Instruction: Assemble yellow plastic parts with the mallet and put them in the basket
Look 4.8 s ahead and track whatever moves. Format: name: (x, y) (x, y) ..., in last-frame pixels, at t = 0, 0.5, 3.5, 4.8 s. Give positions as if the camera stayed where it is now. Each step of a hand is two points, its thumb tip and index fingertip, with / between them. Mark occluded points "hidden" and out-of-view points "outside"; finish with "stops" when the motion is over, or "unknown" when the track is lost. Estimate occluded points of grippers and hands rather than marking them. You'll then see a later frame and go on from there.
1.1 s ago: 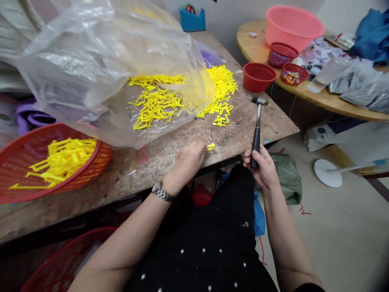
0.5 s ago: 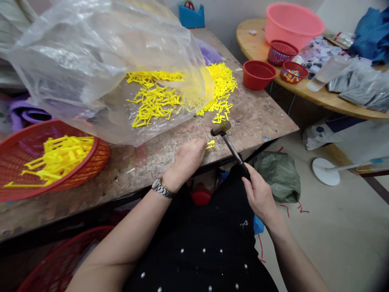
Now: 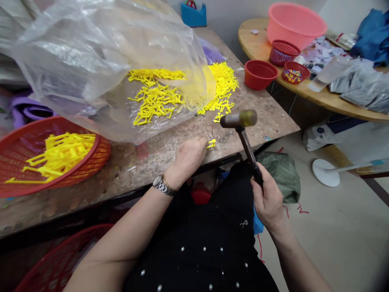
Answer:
mallet with black handle: (246, 144) (232, 153) (249, 134) (249, 134)
left hand: (204, 145)/(204, 149) (204, 146)/(205, 150) (118, 141)/(122, 128) (210, 152)/(212, 152)
right hand: (252, 182)/(253, 163) (251, 181)/(249, 164) (233, 122)/(230, 124) (223, 153)/(221, 157)

